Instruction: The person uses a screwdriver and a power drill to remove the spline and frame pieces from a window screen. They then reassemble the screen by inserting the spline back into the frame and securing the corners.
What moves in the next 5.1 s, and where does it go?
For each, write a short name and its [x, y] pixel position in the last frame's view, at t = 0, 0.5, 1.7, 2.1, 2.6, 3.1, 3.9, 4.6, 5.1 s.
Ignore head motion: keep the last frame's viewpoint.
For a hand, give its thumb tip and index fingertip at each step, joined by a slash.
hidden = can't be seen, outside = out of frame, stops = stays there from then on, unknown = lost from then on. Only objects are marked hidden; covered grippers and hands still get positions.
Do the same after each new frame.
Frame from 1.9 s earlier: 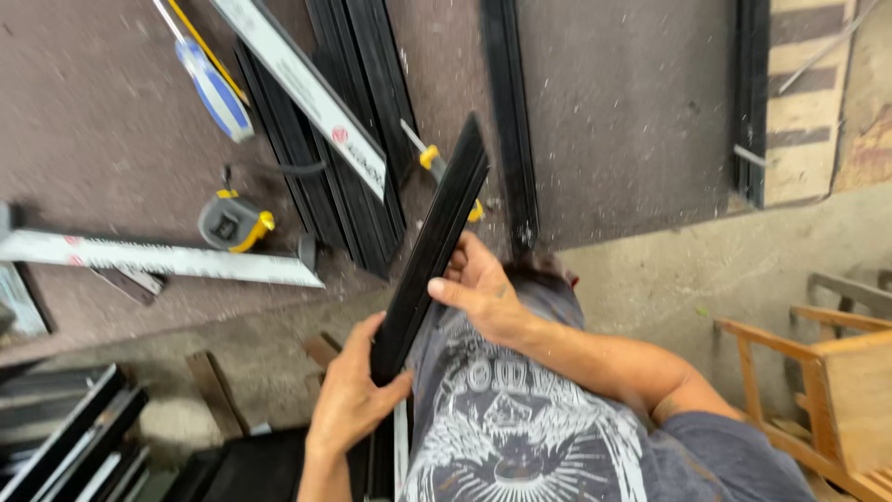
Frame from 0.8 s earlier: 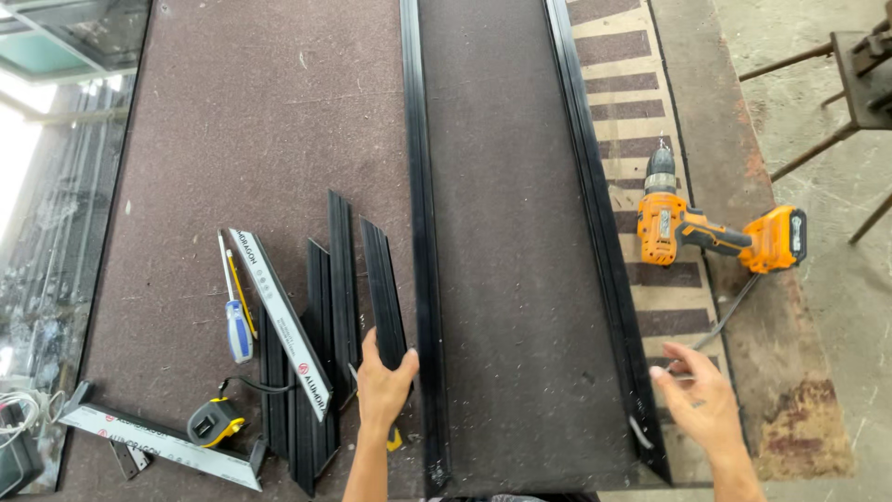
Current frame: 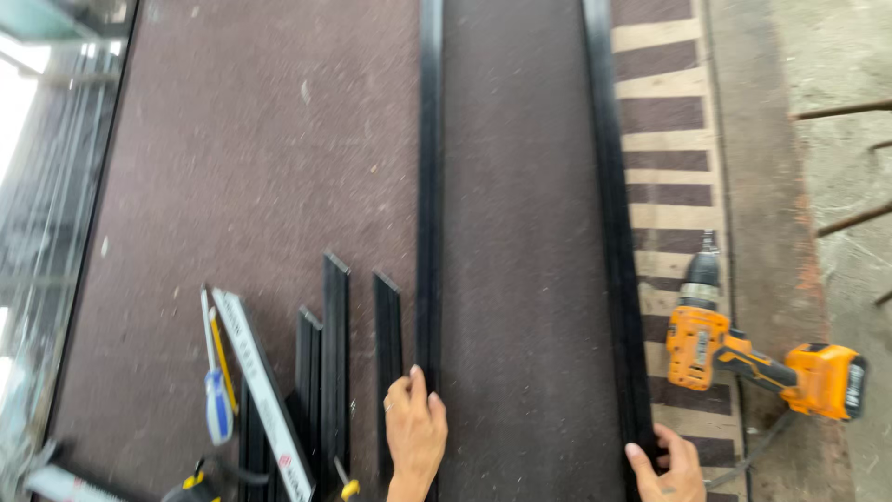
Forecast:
longer black mitered frame piece with white label: [262, 397] [262, 397] [304, 462] outside outside outside outside outside outside
left hand: [437, 393]/[416, 365] [391, 457]/[375, 446] outside outside outside outside/[481, 496] outside/[473, 491] stops
right hand: [636, 445]/[662, 423] [682, 463]/[696, 448] outside outside outside outside outside outside outside

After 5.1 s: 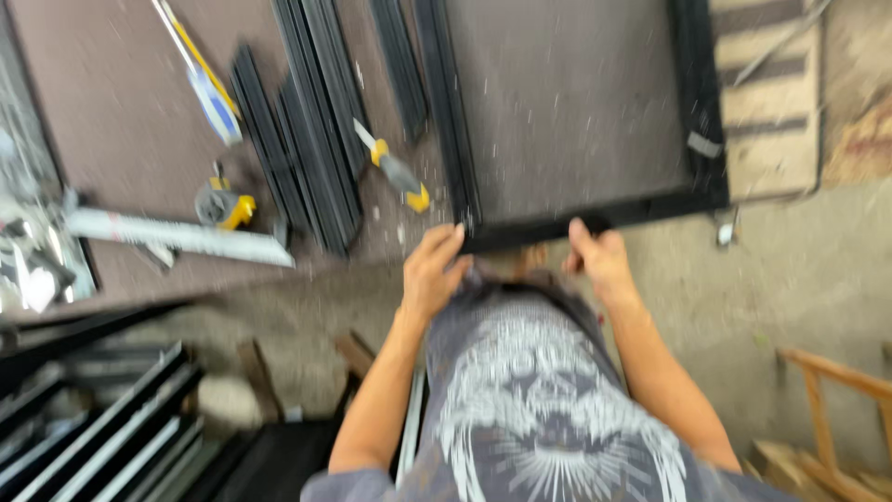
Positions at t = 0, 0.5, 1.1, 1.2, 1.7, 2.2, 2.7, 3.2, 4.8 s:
longer black mitered frame piece with white label: [592, 220] [625, 259] [601, 234] [605, 233] [665, 226] [667, 165] [721, 106] [587, 31] [692, 33]
mesh window screen with long black side rails: [571, 98] [571, 98] [571, 98] [571, 98] [571, 98] [571, 98] [571, 98] outside outside
left hand: [471, 261]/[462, 228] [479, 293]/[478, 267] [437, 278]/[441, 258] [438, 277]/[441, 257] [502, 316]/[512, 285] [540, 332]/[539, 298] [419, 249]/[409, 227] [356, 217]/[321, 202] unknown
right hand: [576, 229]/[576, 256] [615, 273]/[604, 276] [658, 251]/[602, 234] [651, 252]/[595, 238] [581, 269]/[594, 237] [557, 273]/[584, 238] [652, 237]/[700, 192] [578, 131]/[610, 83] [639, 147]/[678, 109]

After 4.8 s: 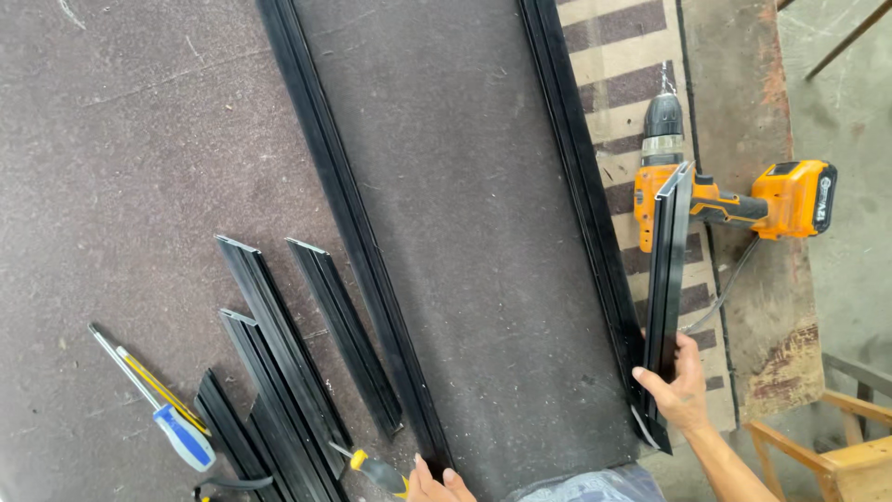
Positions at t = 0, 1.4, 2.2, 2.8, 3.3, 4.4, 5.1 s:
short black mitered frame piece: [346, 339] [350, 397] outside [684, 481] [520, 500] [598, 472] [610, 471]
longer black mitered frame piece with white label: [666, 300] [665, 376] [753, 431] stops
mesh window screen with long black side rails: [453, 195] [590, 412] [590, 412] [590, 412] [590, 412] [590, 412] [597, 413]
right hand: [643, 367]/[665, 329] [645, 422]/[662, 380] [751, 453]/[752, 419] outside/[770, 468] outside [722, 478]/[725, 464] [731, 478]/[740, 451]

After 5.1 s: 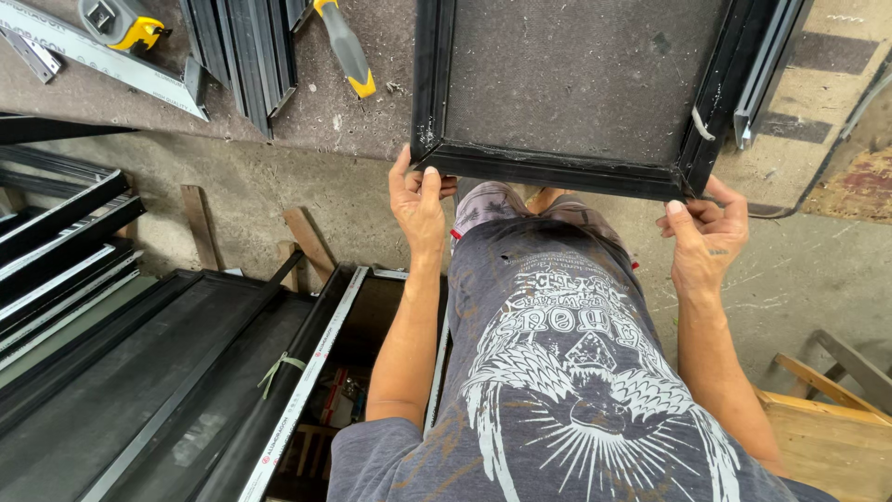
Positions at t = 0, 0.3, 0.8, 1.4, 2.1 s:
short black mitered frame piece: [555, 173] [546, 164] [531, 169] [540, 162] [547, 158]
mesh window screen with long black side rails: [578, 72] [563, 65] [543, 12] outside [576, 11]
left hand: [433, 170]/[410, 145] [425, 167]/[406, 146] [415, 173]/[398, 156] [420, 167]/[405, 147] [425, 151]/[411, 134]
right hand: [676, 206]/[705, 185] [668, 198]/[694, 177] [656, 189]/[673, 164] [664, 197]/[681, 175] [672, 177]/[690, 158]

